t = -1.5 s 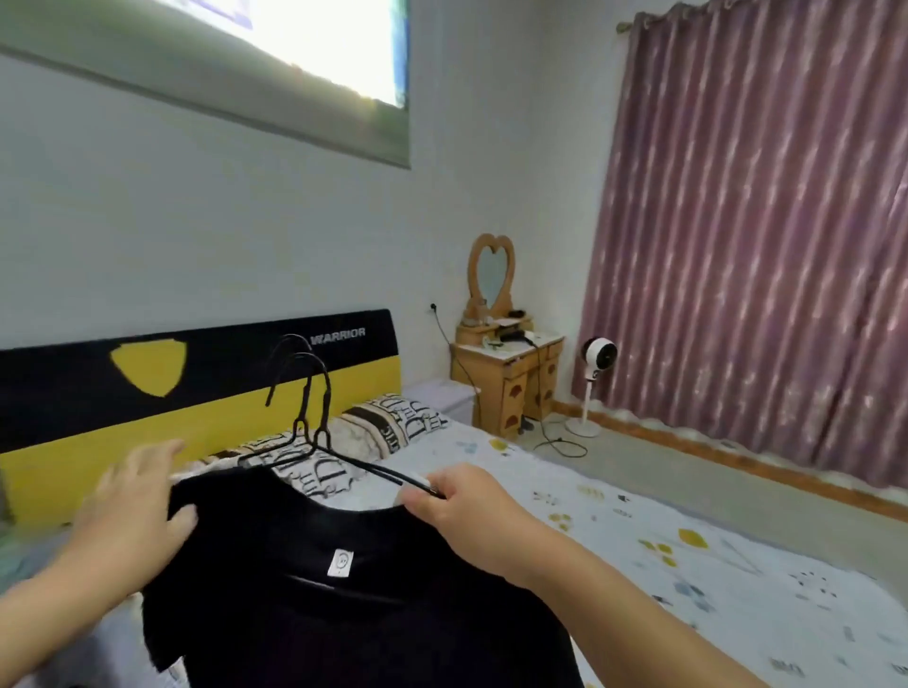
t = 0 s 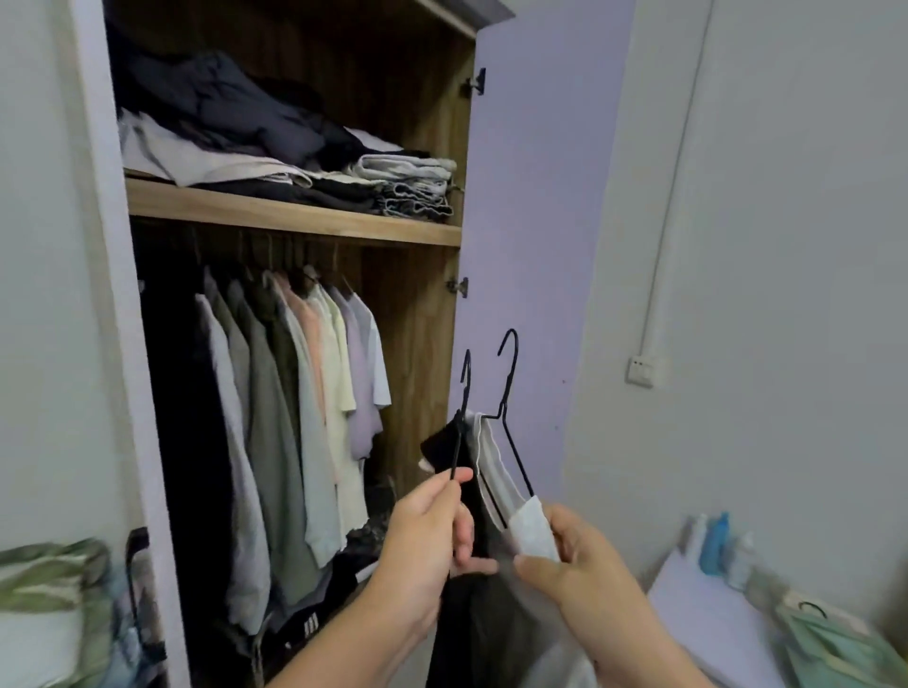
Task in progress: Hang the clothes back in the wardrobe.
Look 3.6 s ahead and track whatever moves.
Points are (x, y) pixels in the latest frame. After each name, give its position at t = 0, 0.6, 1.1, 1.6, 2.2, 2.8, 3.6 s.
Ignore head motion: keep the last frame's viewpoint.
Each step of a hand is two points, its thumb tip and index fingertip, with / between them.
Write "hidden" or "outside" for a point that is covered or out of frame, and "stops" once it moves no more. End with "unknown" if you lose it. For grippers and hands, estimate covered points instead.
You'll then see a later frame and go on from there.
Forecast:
black T-shirt on hanger: (451, 546) (415, 431) (433, 366) (399, 335) (374, 315) (373, 321) (385, 319)
light gray shirt on hanger: (522, 567) (454, 444) (462, 371) (429, 335) (400, 316) stops
left hand: (450, 482)/(473, 467) (414, 402)/(425, 386) (425, 342)/(433, 330) (390, 295)/(393, 290) (364, 266)/(371, 265) (355, 272)/(357, 271) (383, 295)/(381, 288)
right hand: (511, 564)/(506, 545) (460, 428)/(457, 430) (468, 365)/(466, 361) (435, 328)/(433, 325) (398, 294)/(394, 294) (379, 290)/(380, 297) (403, 331)/(401, 330)

